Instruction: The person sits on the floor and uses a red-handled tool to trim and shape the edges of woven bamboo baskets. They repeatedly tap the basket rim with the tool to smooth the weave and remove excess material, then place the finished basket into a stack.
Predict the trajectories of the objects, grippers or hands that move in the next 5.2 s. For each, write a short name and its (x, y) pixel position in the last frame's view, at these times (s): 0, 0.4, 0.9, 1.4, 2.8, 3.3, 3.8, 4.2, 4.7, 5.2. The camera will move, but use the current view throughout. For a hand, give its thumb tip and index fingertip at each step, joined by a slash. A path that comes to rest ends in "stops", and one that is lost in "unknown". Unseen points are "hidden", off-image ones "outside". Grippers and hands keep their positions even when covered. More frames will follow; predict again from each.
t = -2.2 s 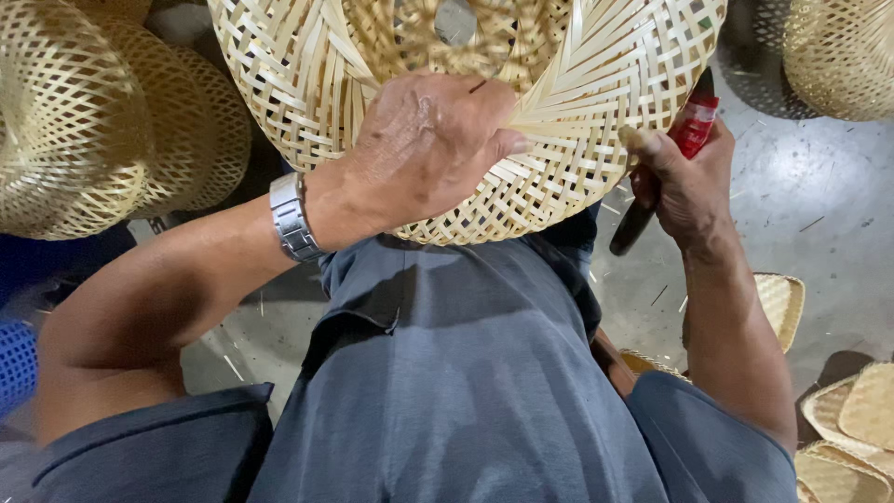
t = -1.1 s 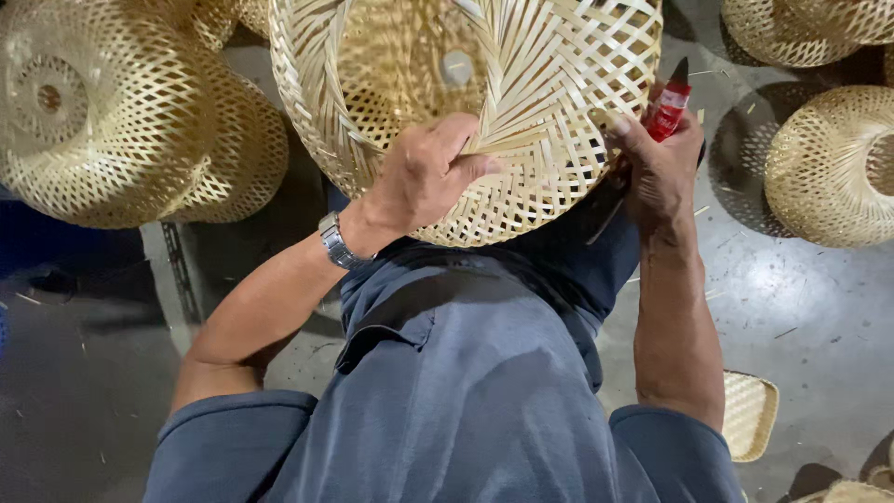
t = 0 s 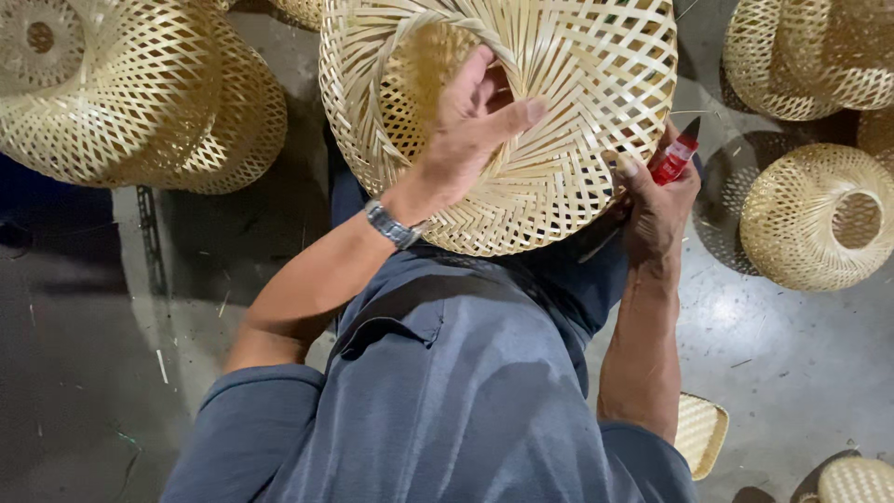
round woven bamboo basket: (499, 91) (456, 70) (445, 69) (455, 75) (438, 70) (420, 73) (396, 72) (407, 70) (407, 66) (417, 73)
knife with red band: (670, 165) (640, 166) (591, 167) (575, 156) (580, 155) (564, 157) (549, 159) (587, 156) (621, 153) (588, 160)
left hand: (540, 111)/(531, 68) (552, 126)/(545, 51) (534, 150)/(546, 71) (529, 160)/(556, 85) (502, 183)/(535, 110) (492, 165)/(509, 107) (485, 167)/(506, 105) (489, 184)/(498, 116) (475, 181)/(482, 124) (398, 22)/(434, 28)
right hand: (627, 163)/(652, 119) (676, 155)/(682, 121) (571, 167)/(636, 105) (562, 174)/(585, 102) (557, 152)/(596, 91) (643, 135)/(674, 90) (530, 152)/(578, 87) (568, 130)/(600, 84) (653, 109)/(648, 87) (551, 173)/(581, 99)

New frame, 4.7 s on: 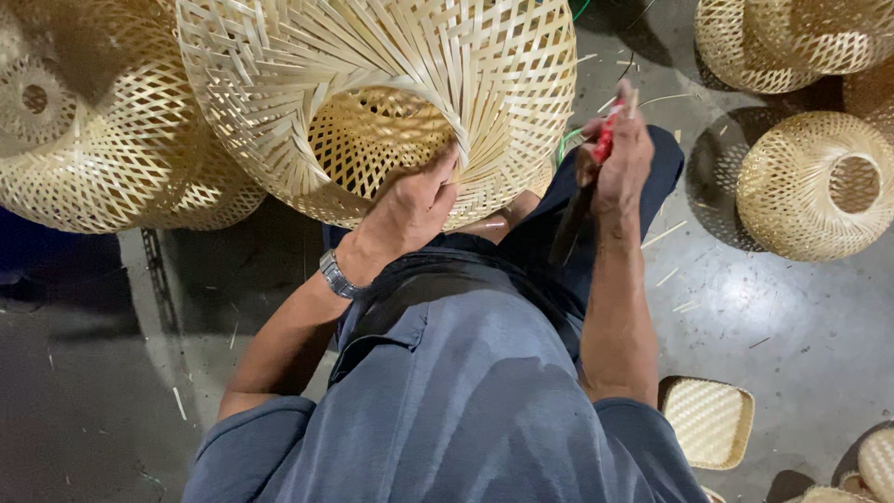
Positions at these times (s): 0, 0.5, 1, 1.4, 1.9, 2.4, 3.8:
round woven bamboo basket: (377, 81) (385, 87) (371, 48) (383, 53) (394, 56) (366, 45) (357, 29)
knife with red band: (601, 149) (564, 159) (590, 156) (596, 112) (563, 133) (560, 141) (548, 147)
left hand: (455, 188)/(455, 131) (358, 41)/(397, 44) (493, 43)/(503, 21) (505, 107)/(505, 112) (446, 69)/(440, 104) (451, 44)/(447, 34) (461, 108)/(465, 79)
right hand: (627, 104)/(623, 82) (528, 175)/(555, 99) (581, 141)/(567, 136) (565, 119)/(588, 52) (530, 141)/(536, 108) (548, 133)/(533, 123) (516, 142)/(528, 91)

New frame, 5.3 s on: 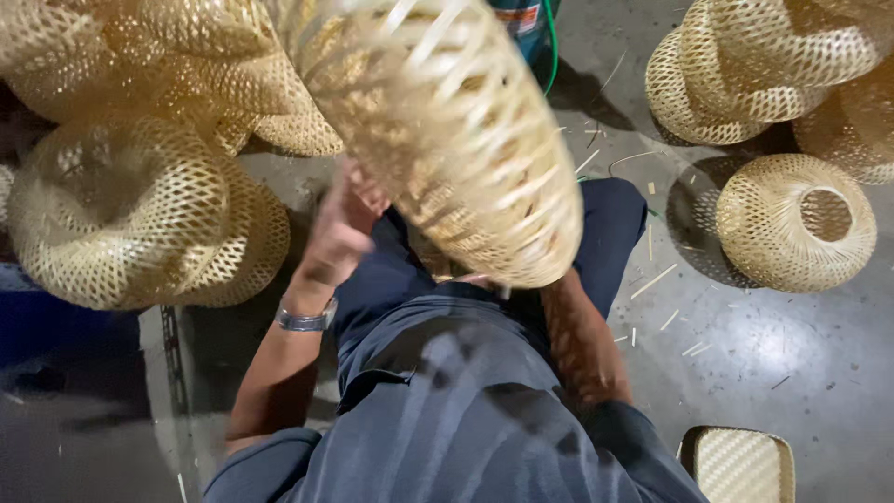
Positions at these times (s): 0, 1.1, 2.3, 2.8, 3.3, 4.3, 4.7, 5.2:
round woven bamboo basket: (440, 126) (398, 171) (368, 173) (349, 158) (352, 146) (338, 138) (330, 140) (305, 147)
knife with red band: hidden (529, 178) (512, 205) (524, 207) (523, 188) (514, 178) (478, 186) (465, 186)
left hand: (372, 237)/(365, 149) (225, 213)/(258, 177) (410, 184)/(363, 174) (366, 167)/(321, 164) (357, 184)/(300, 160) (351, 139)/(305, 140) (359, 129)/(299, 124) (380, 117)/(294, 101)
right hand: (530, 167)/(507, 167) (505, 177)/(518, 143) (466, 205)/(528, 145) (500, 197)/(506, 176) (499, 180)/(496, 151) (475, 163)/(485, 133) (467, 193)/(474, 157) (445, 189)/(483, 127)

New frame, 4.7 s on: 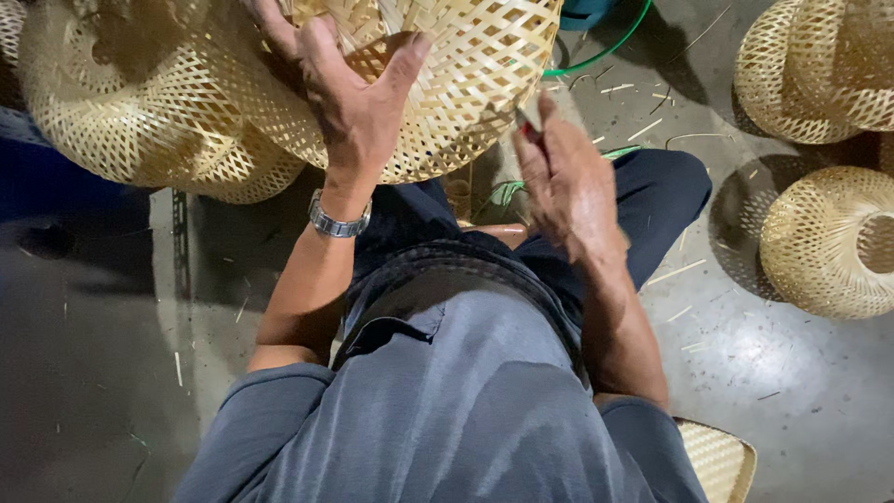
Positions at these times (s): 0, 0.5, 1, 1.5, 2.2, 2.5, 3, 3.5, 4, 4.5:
round woven bamboo basket: (377, 56) (353, 57) (356, 58) (358, 56) (425, 57) (406, 52) (422, 68) (429, 76) (420, 62) (418, 54)
knife with red band: (535, 137) (522, 134) (516, 121) (526, 176) (570, 170) (579, 143) (575, 132) (560, 129) (567, 158) (569, 146)
left hand: (414, 47)/(345, 30) (442, 35)/outside (442, 44)/(360, 26) (441, 45)/(362, 29) (422, 30)/outside (427, 25)/outside (424, 32)/outside (427, 38)/outside (415, 52)/outside (384, 10)/outside
right hand: (522, 143)/(537, 103) (497, 135)/(559, 66) (495, 128)/(535, 56) (474, 156)/(461, 105) (586, 114)/(558, 120) (551, 127)/(557, 109) (528, 124)/(546, 80) (530, 134)/(544, 93) (539, 146)/(555, 109) (528, 131)/(539, 115)

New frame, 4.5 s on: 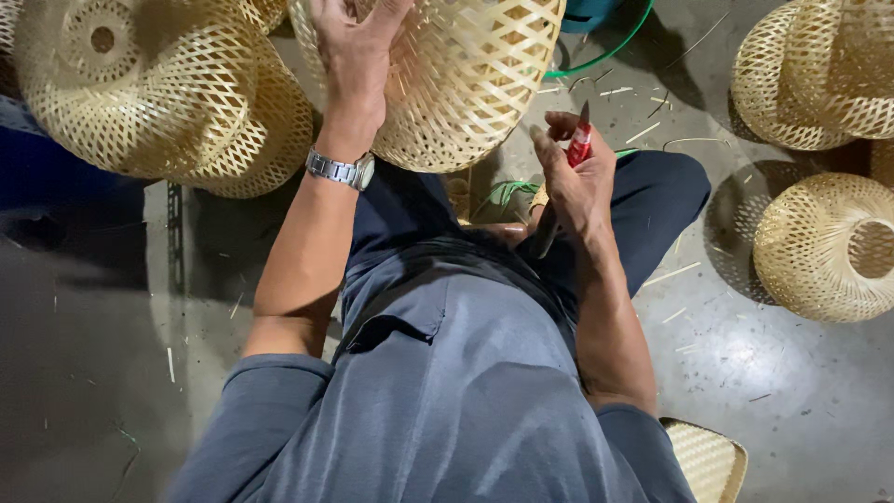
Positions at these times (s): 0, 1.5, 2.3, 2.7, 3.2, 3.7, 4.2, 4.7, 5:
round woven bamboo basket: (430, 56) (415, 33) (427, 54) (471, 35) (406, 25) (392, 10) (418, 17) (406, 5) outside
knife with red band: (577, 151) (589, 134) (557, 136) (609, 140) (545, 164) (595, 122) (550, 143) (540, 188) (540, 186)
left hand: (401, 11)/outside (437, 28)/outside (454, 53)/outside (410, 27)/outside (436, 25)/outside (447, 45)/(370, 4) (475, 61)/(390, 8) (477, 67)/(412, 34) (477, 76)/(417, 30)
right hand: (537, 135)/(548, 120) (553, 113)/(559, 97) (538, 119)/(556, 86) (581, 115)/(577, 108) (541, 148)/(524, 152) (580, 96)/(561, 106) (538, 130)/(534, 141) (554, 159)/(527, 164) (550, 161)/(526, 168)

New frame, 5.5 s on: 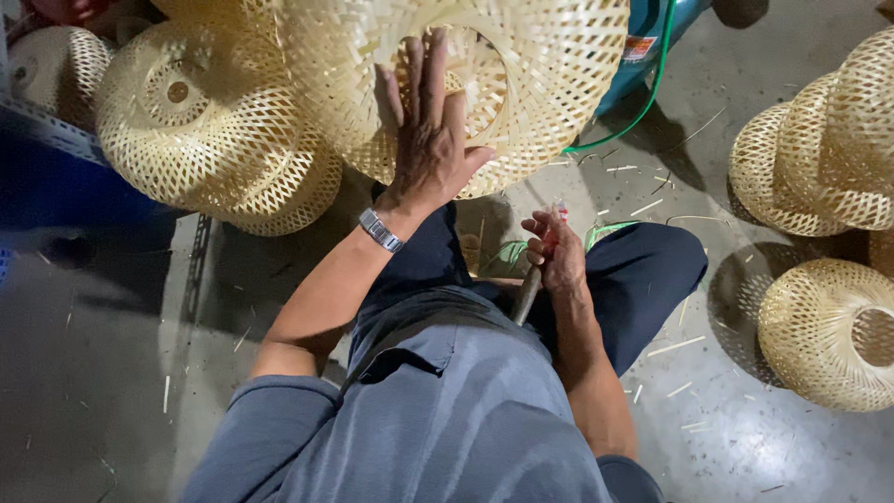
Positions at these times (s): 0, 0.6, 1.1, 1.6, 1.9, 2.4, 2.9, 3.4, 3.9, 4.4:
round woven bamboo basket: (454, 63) (503, 99) (501, 118) (505, 98) (499, 92) (470, 80) (449, 59) (444, 63) (499, 62) (440, 52)
knife with red band: (552, 235) (629, 187) (622, 200) (640, 202) (647, 193) (589, 203) (571, 218) (569, 224) (600, 206) (564, 229)
left hand: (493, 150)/(462, 106) (454, 181)/(437, 152) (529, 181)/(475, 145) (500, 153)/(456, 94) (493, 164)/(448, 99) (486, 135)/(432, 76) (489, 145)/(430, 72) (496, 151)/(440, 78) (502, 164)/(448, 58) (508, 128)/(453, 77)
right hand: (556, 216)/(537, 217) (641, 171)/(617, 172) (603, 200)/(594, 194) (626, 186)/(613, 168) (620, 179)/(618, 152) (571, 189)/(563, 175) (554, 202)/(539, 208) (589, 199)/(559, 188) (624, 172)/(594, 174) (571, 211)/(550, 210)

